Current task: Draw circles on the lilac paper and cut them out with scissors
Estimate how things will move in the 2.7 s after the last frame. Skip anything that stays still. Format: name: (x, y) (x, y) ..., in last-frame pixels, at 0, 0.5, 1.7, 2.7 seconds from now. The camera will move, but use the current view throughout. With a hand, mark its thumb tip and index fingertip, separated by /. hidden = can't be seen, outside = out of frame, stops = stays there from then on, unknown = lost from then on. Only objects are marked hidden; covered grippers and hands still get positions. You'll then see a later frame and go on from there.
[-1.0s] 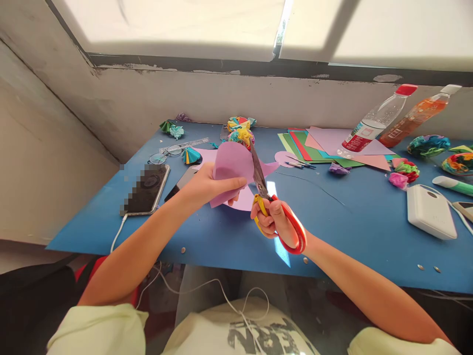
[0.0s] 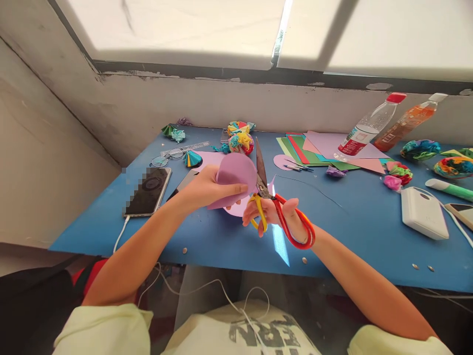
scissors with red and yellow handles: (264, 191) (263, 193) (269, 187) (281, 175)
lilac paper circle: (236, 176) (236, 176) (243, 182) (227, 157)
lilac paper sheet with cutouts: (211, 161) (211, 161) (211, 161) (250, 184)
left hand: (249, 188)/(240, 191) (248, 187)/(240, 193) (243, 172)/(243, 188) (238, 162)/(234, 169)
right hand: (295, 197)/(247, 217) (291, 195)/(251, 218) (257, 198)/(260, 210) (299, 181)/(269, 205)

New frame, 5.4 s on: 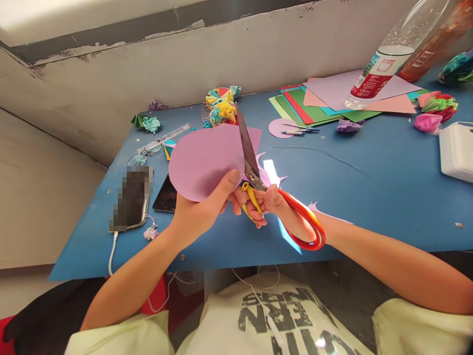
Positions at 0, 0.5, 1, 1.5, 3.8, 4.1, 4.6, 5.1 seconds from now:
scissors with red and yellow handles: (254, 179) (255, 179) (256, 179) (255, 180) (252, 177) (254, 177) (262, 174) (275, 156)
lilac paper circle: (205, 163) (205, 163) (207, 163) (206, 158) (208, 155) (210, 156) (210, 156) (238, 176)
lilac paper sheet with cutouts: (253, 146) (254, 146) (255, 147) (254, 149) (240, 182) (240, 183) (215, 163) (215, 163)
left hand: (239, 171)/(241, 198) (240, 172)/(241, 200) (242, 175)/(241, 198) (235, 166)/(231, 182) (230, 170)/(217, 194) (230, 171)/(220, 195) (228, 168)/(218, 188) (247, 187)/(241, 195)

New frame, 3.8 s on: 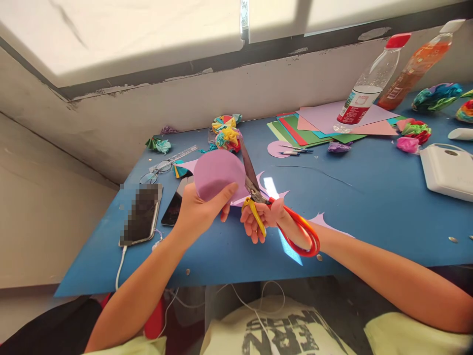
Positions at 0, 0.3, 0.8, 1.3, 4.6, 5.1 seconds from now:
scissors with red and yellow handles: (255, 193) (257, 193) (263, 191) (273, 175) (337, 131) (302, 138)
lilac paper circle: (219, 175) (220, 176) (219, 175) (243, 192) (319, 140) (292, 150)
lilac paper sheet with cutouts: (244, 197) (244, 199) (220, 179) stops
drawing compass: (296, 150) (296, 150) (296, 150) (296, 150) (300, 141) (290, 140)
left hand: (236, 187)/(225, 208) (237, 188)/(228, 208) (235, 185)/(226, 203) (251, 201)/(246, 209) (295, 150)/(293, 143) (292, 145)/(289, 139)
right hand: (283, 197)/(245, 224) (278, 195)/(250, 225) (264, 189)/(259, 216) (255, 195)/(276, 205) (324, 139)/(330, 141) (302, 146)/(309, 147)

